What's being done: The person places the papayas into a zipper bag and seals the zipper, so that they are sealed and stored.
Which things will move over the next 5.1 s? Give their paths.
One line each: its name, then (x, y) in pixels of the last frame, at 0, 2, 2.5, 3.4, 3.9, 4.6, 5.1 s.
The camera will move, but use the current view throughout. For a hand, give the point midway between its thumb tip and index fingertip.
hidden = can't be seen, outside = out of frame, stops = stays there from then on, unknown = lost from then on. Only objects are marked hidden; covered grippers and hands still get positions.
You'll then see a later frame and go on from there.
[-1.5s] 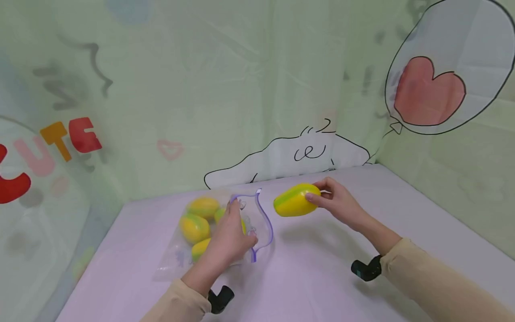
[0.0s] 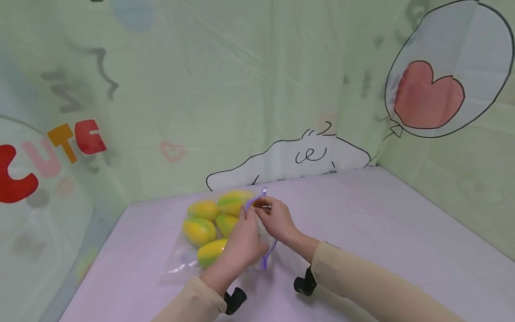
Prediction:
yellow-green papaya: (237, 202) (247, 197) stops
clear zipper bag with purple seal: (220, 233) (232, 238) (236, 240) (235, 238) (233, 236) (239, 243) (234, 248)
left hand: (270, 224) (296, 238) (277, 192) (275, 187) (259, 179) (271, 186) (238, 199)
right hand: (267, 206) (282, 194) (283, 194) (282, 199) (289, 243) (298, 263) (282, 202)

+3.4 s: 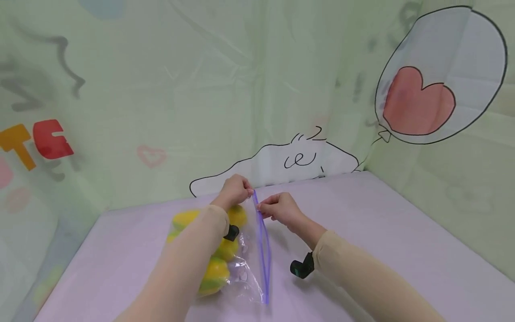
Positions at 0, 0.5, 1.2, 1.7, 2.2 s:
clear zipper bag with purple seal: (220, 250) (218, 249) (224, 257) (219, 261) (227, 261)
left hand: (264, 194) (247, 186) (260, 193) (224, 207) (195, 222)
right hand: (271, 207) (278, 256) (288, 279) (270, 210) (284, 215)

